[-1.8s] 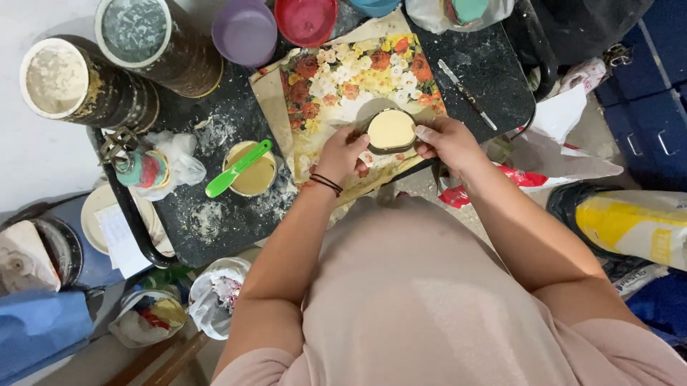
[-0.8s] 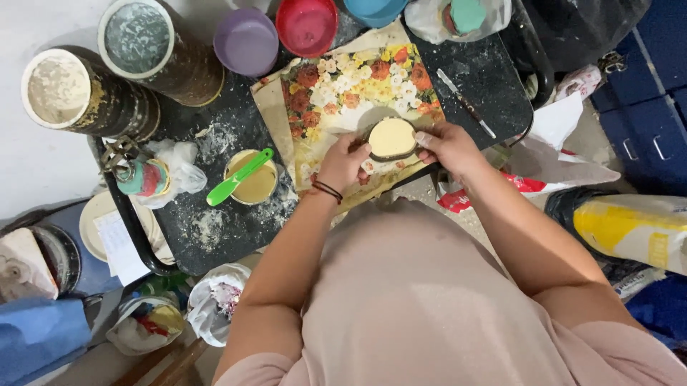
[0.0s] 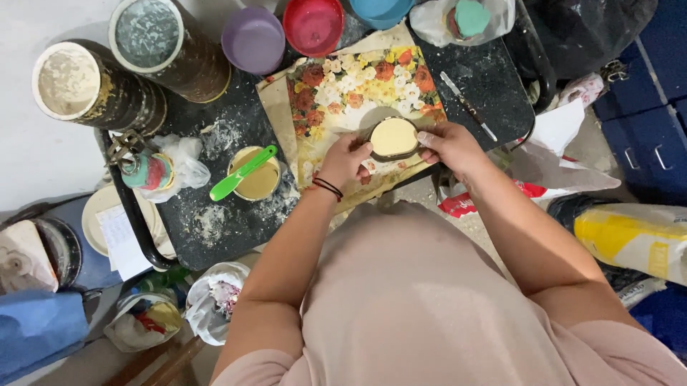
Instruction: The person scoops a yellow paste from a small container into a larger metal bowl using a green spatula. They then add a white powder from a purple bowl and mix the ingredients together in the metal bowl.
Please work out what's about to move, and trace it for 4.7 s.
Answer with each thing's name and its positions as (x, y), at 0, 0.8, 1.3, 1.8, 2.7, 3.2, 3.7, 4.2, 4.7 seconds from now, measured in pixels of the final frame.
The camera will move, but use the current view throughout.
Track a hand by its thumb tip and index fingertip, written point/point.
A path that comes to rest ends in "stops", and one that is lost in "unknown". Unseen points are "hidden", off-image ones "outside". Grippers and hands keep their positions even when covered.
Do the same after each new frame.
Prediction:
dark metal mold filled with yellow plaster: (394, 139) (390, 142) (395, 141) (395, 141) (383, 149) (382, 151) (481, 139) outside outside
left hand: (373, 145)/(360, 141) (334, 185)/(322, 168) (280, 199)/(223, 156) (282, 185)/(235, 151) (308, 200)/(253, 173) (362, 251)/(310, 222) (406, 274)/(349, 253) (499, 305)/(459, 267) (613, 262)/(607, 215)
right hand: (417, 135)/(420, 134) (393, 120)/(419, 126) (299, 163)/(302, 175) (330, 189)/(277, 193) (387, 177)/(354, 113) (397, 182)/(361, 129) (510, 169)/(470, 107) outside outside

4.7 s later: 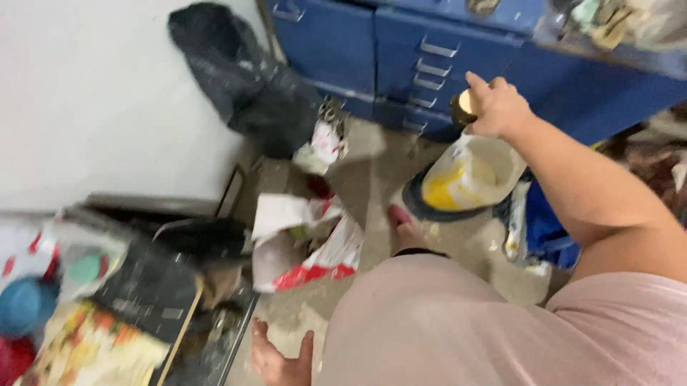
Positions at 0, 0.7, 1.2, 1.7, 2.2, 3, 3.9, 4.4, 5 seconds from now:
dark metal mold filled with yellow plaster: (467, 106) outside outside hidden hidden hidden hidden hidden hidden
left hand: (309, 333)/(255, 321) (348, 183)/(294, 170) (336, 207)/(284, 186) outside outside outside outside outside outside
right hand: (464, 133)/(469, 73) (477, 10)/outside (484, 34)/outside (324, 212)/(339, 207) outside outside outside outside outside

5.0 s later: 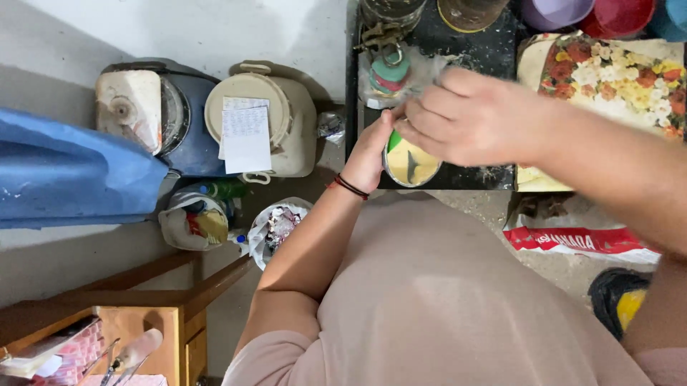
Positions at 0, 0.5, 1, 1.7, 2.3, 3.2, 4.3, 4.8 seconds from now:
green spatula: (395, 138) (409, 136) (418, 106) (424, 100) (402, 104) (452, 113) outside outside
gray mixing bowl of yellow paste: (412, 153) (379, 113) (391, 107) (387, 109) (388, 118) (370, 122) (320, 123) (334, 113)
left hand: (388, 112)/(418, 102) (357, 103)/(350, 74) (355, 97)/(365, 72) (374, 110)/(363, 80) (369, 111)/(366, 87) (334, 112)/(350, 96) (285, 123)/(309, 109) (299, 110)/(320, 94)
right hand: (406, 118)/(404, 122) (423, 150)/(433, 147) (441, 119)/(429, 102) (454, 118)/(446, 101) (440, 108)/(420, 103) (480, 117)/(458, 111) outside outside

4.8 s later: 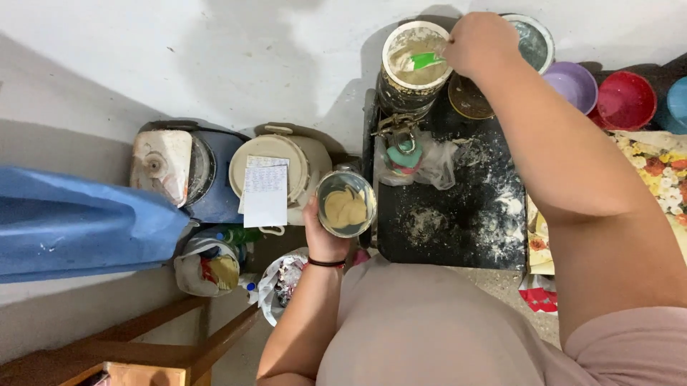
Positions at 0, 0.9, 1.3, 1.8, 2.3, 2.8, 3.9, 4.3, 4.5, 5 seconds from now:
green spatula: (432, 59) (422, 191) (423, 213) (416, 249) (434, 228) (433, 218) (427, 238) (429, 209) (430, 229) (435, 217)
gray mixing bowl of yellow paste: (346, 204) (406, 201) (406, 210) (405, 212) (415, 221) (420, 220) (407, 211) (413, 212) (413, 212) (420, 216)
left hand: (313, 199)/(334, 181) (371, 193)/(391, 164) (373, 193)/(392, 175) (370, 194)/(389, 180) (379, 200)/(398, 188) (390, 202)/(407, 184) (375, 196)/(392, 176) (381, 195)/(398, 176) (382, 196)/(398, 177) (394, 205)/(403, 181)
right hand: (451, 47)/(465, 63) (463, 190)/(445, 182) (445, 205)/(458, 218) (437, 247)/(446, 252) (455, 229)/(456, 228) (460, 227)/(453, 220) (451, 231)/(456, 243) (456, 214)/(451, 212) (451, 226)/(446, 225) (450, 216)/(444, 211)

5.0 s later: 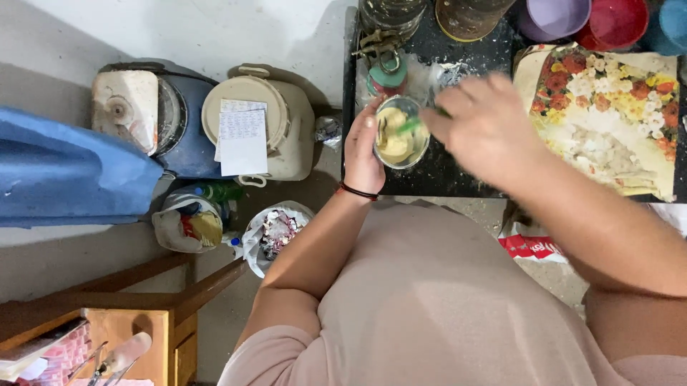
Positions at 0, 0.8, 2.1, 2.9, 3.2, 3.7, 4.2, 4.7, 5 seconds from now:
green spatula: (416, 122) (420, 132) (410, 123) (396, 160) (403, 155) (429, 55) (418, 46) stops
gray mixing bowl of yellow paste: (401, 132) (391, 130) (391, 131) (375, 134) (376, 126) (366, 153) (361, 161) stops
left hand: (374, 117)/(384, 97) (355, 109)/(376, 105) (371, 125)/(368, 99) (333, 132)/(350, 103) (333, 125)/(352, 97) (330, 142)/(353, 127) (326, 151)/(343, 134) stops
right hand: (431, 119)/(426, 115) (444, 133)/(423, 128) (436, 116)/(422, 112) (411, 167)/(405, 161) (417, 157)/(409, 157) (441, 52)/(439, 52) (429, 44)/(424, 35) stops

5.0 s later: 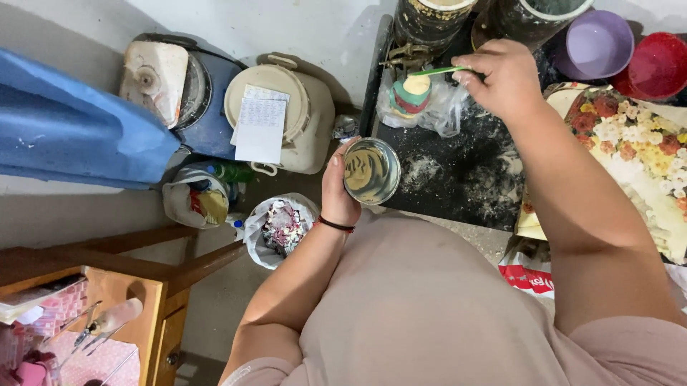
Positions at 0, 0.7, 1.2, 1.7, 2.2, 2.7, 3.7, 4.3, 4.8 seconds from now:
green spatula: (447, 70) (448, 70) (430, 109) (389, 172) (420, 148) (423, 137) (452, 78) (433, 74) (439, 74)
gray mixing bowl of yellow paste: (370, 172) (372, 170) (367, 153) (370, 145) (371, 145) (370, 153) (369, 164) (366, 167) (365, 169)
left hand: (336, 155)/(358, 140) (338, 154)/(361, 140) (333, 147)/(350, 125) (320, 152)/(346, 117) (332, 139)/(349, 116) (361, 145)/(355, 123) (342, 153)/(353, 138) (339, 158)/(348, 142) (337, 159)/(347, 143)
right hand: (456, 70)/(453, 60) (457, 69)/(453, 60) (451, 103)/(443, 103) (398, 181)/(398, 169) (430, 153)/(427, 140) (448, 147)/(433, 132) (465, 81)/(464, 75) (442, 79)/(441, 67) (449, 77)/(449, 66)

